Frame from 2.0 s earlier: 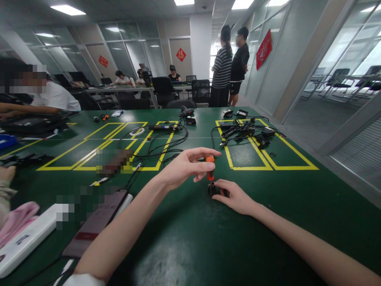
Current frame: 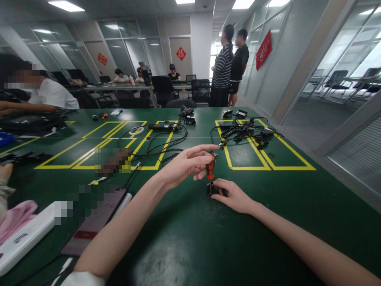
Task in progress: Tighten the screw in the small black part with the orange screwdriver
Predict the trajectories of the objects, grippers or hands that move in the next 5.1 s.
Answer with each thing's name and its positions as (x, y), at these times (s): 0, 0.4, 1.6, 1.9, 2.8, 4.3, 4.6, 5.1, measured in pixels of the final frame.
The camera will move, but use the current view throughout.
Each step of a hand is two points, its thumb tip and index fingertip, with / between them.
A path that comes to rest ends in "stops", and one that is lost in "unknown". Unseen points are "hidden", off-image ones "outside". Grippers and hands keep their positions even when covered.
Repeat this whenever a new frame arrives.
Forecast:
left hand: (213, 159)/(219, 153) (212, 156)/(217, 158) (214, 158)/(220, 154) (212, 154)/(218, 158) (212, 156)/(219, 157) (212, 152)/(221, 164) (218, 165)/(222, 160) (218, 162)/(221, 161)

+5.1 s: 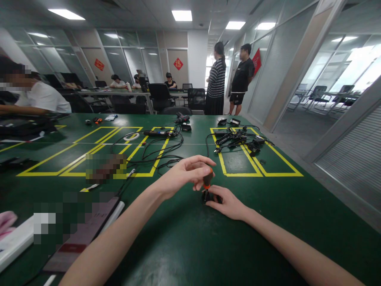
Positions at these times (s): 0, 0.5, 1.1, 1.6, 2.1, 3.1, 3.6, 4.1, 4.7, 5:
left hand: (212, 169)/(215, 168) (210, 169)/(213, 166) (211, 171)/(214, 165) (211, 171)/(215, 166) (210, 168)/(213, 164) (206, 161)/(205, 166) (206, 163)/(209, 166) (206, 163)/(209, 167) (208, 167)/(212, 166) (208, 168)/(210, 170)

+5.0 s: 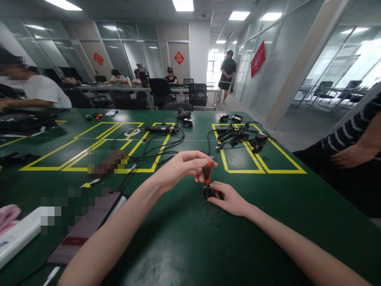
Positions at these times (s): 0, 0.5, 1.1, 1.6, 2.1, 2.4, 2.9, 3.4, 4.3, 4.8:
left hand: (211, 163)/(213, 166) (211, 163)/(213, 164) (209, 159)/(213, 164) (209, 160)/(213, 162) (211, 161)/(215, 163) (213, 163)/(215, 159) (211, 159)/(214, 155) (211, 159)/(213, 158) (209, 159)/(215, 160) (210, 161)/(216, 162)

